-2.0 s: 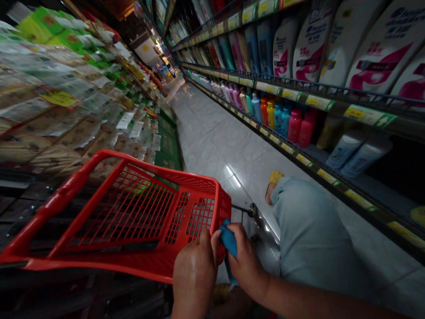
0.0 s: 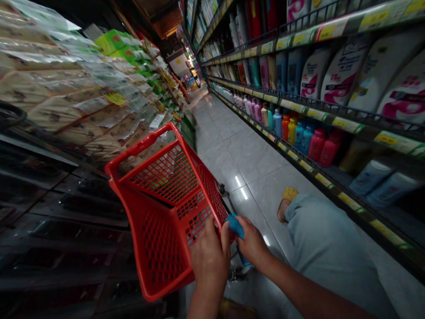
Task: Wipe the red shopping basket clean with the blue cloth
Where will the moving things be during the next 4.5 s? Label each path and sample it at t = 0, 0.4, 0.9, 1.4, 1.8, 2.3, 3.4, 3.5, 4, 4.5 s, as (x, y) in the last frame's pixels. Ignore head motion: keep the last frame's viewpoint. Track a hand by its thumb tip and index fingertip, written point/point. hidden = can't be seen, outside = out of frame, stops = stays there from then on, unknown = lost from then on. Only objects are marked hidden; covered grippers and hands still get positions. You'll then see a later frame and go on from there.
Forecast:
red wheeled shopping basket: (173, 213) (178, 205) (183, 199) (183, 198) (179, 197) (179, 198) (180, 197) (174, 200) (173, 200) (173, 194)
blue cloth: (236, 230) (232, 225) (229, 229) (224, 225) (224, 220) (221, 214) (223, 225) (215, 226) (212, 203) (208, 190)
left hand: (223, 226)/(215, 220) (218, 239)/(216, 240) (205, 247)/(206, 258) (200, 239)/(200, 240) (199, 226)/(200, 233) (197, 229)/(198, 237) (194, 231)/(196, 238) (193, 230)/(195, 239) (193, 219)/(195, 220) (195, 199)/(192, 207)
right hand: (237, 234)/(230, 218) (233, 229)/(226, 215) (230, 231)/(224, 217) (225, 228)/(221, 212) (223, 222)/(221, 209) (220, 216)/(219, 204) (219, 231)/(218, 217) (216, 228)/(215, 214) (212, 205)/(210, 193) (208, 195)/(209, 182)

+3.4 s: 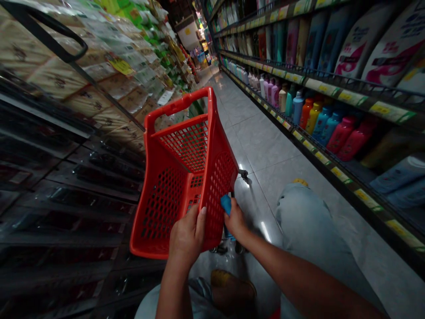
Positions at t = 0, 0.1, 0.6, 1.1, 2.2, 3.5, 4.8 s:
red wheeled shopping basket: (186, 177) (180, 179) (179, 180) (178, 173) (187, 169) (186, 172) (183, 181)
blue cloth: (226, 208) (218, 209) (217, 186) (214, 173) (222, 171) (224, 191) hidden
left hand: (199, 212)/(200, 219) (199, 211)/(200, 219) (199, 200)/(200, 202) (202, 181)/(197, 188) (199, 183)/(194, 196) (194, 183)/(190, 193) (184, 200)/(177, 210)
right hand: (223, 214)/(222, 200) (220, 211)/(219, 197) (217, 188)/(216, 176) (214, 179)/(215, 165) (220, 179)/(220, 164) (222, 189)/(228, 179) unknown

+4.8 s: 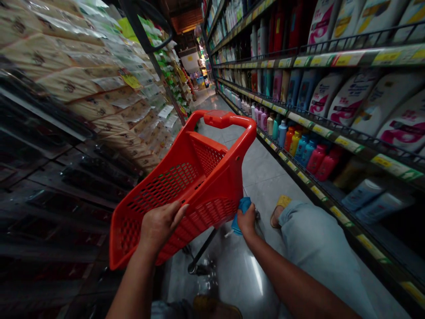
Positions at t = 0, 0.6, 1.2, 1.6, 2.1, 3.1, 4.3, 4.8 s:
red wheeled shopping basket: (186, 188) (184, 196) (173, 197) (163, 192) (171, 188) (168, 183) (170, 191) (167, 205)
blue cloth: hidden (250, 167) (253, 158) (239, 173) (262, 158) (228, 174) (243, 146) (246, 158)
left hand: (186, 206)/(177, 217) (165, 218)/(164, 230) (168, 217)/(171, 224) (211, 196)/(213, 185) (207, 203)/(208, 195) (161, 257)/(177, 236) (102, 273)/(136, 251) (26, 291)/(99, 259)

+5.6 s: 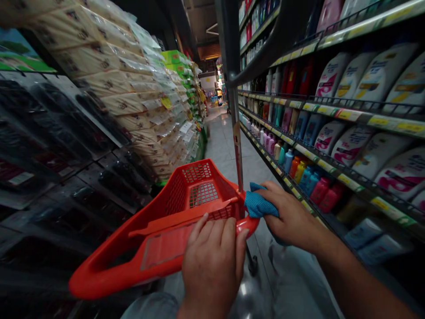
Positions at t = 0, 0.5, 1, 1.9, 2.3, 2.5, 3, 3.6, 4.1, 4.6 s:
red wheeled shopping basket: (193, 214) (194, 210) (203, 205) (208, 214) (203, 200) (196, 195) (196, 198) (211, 203) (209, 202) (200, 207)
blue cloth: (260, 204) (243, 211) (228, 225) (225, 259) (220, 213) (216, 212) (218, 208) (233, 233) (248, 218) hidden
left hand: (243, 234)/(239, 224) (199, 249)/(206, 249) (215, 248)/(202, 245) (175, 250)/(178, 242) (219, 214)/(216, 202) (211, 201)/(205, 200) (205, 209)/(204, 201) (206, 213)/(204, 210) (206, 213)/(200, 216) (188, 220)/(190, 227)
right hand: (268, 217)/(252, 214) (244, 221)/(235, 207) (229, 235)/(225, 210) (223, 273)/(228, 244) (214, 223)/(220, 208) (215, 222)/(216, 209) (219, 218)/(220, 206) (233, 230)/(239, 220) (252, 214)/(258, 205) unknown

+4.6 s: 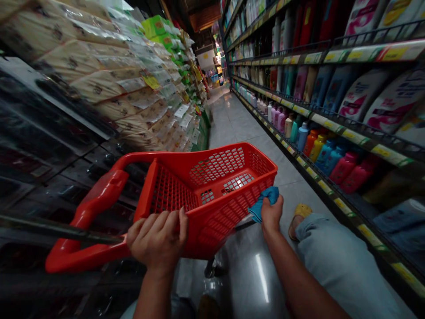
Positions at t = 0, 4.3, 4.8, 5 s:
blue cloth: hidden (197, 249) (207, 239) (216, 207)

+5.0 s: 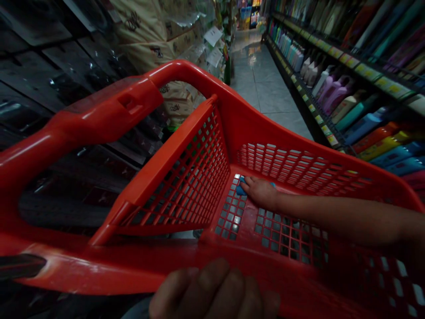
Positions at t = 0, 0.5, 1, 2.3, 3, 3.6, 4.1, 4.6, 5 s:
red wheeled shopping basket: hidden (243, 199) (238, 206) (223, 218) (222, 217) (227, 218) (249, 223) (293, 237) (324, 249)
blue cloth: (244, 187) (231, 209) hidden (265, 217) (306, 236) outside (364, 309) outside outside
right hand: (247, 194)/(241, 192) (234, 217)/(227, 211) unknown

